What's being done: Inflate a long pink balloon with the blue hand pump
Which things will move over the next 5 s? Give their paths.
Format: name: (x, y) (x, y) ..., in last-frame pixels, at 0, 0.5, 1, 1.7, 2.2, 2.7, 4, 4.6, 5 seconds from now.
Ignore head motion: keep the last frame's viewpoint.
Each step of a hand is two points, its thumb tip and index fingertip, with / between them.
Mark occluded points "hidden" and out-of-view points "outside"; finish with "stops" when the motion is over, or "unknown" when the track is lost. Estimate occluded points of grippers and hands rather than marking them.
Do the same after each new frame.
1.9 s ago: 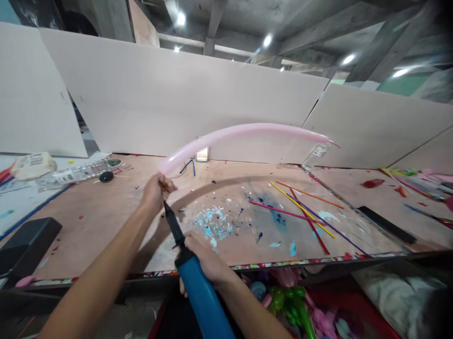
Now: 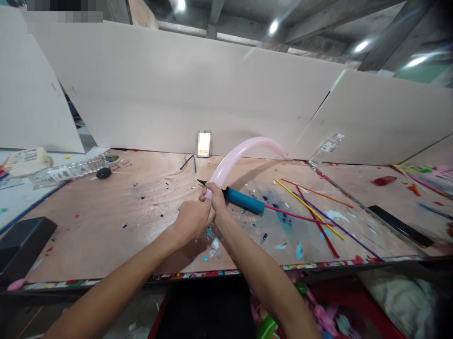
long pink balloon: (242, 147) (240, 129) (238, 131) (255, 170) (211, 174) (242, 169) (268, 182) (242, 280) (261, 268)
left hand: (212, 208)/(206, 211) (207, 205)/(203, 209) (207, 209)/(203, 208) (170, 204)/(170, 203) unknown
right hand: (206, 185)/(207, 192) (199, 190)/(194, 196) (195, 194)/(189, 193) (261, 160)/(259, 164) (302, 181)/(299, 186) (291, 172)/(284, 172) (213, 194)/(212, 182) (212, 213)/(204, 224) (204, 211)/(203, 205)

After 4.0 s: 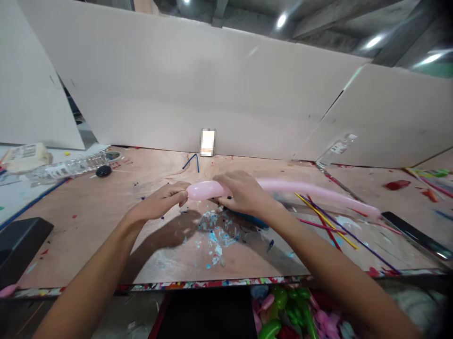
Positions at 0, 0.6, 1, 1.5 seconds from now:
long pink balloon: (282, 187) (254, 307) (275, 288) (290, 227)
left hand: (189, 193)/(180, 206) (204, 175)/(202, 186) (197, 176)/(206, 181) (207, 179)/(206, 183)
right hand: (218, 198)/(217, 184) (219, 223)/(208, 233) (208, 217)/(208, 210) (215, 200)/(221, 186)

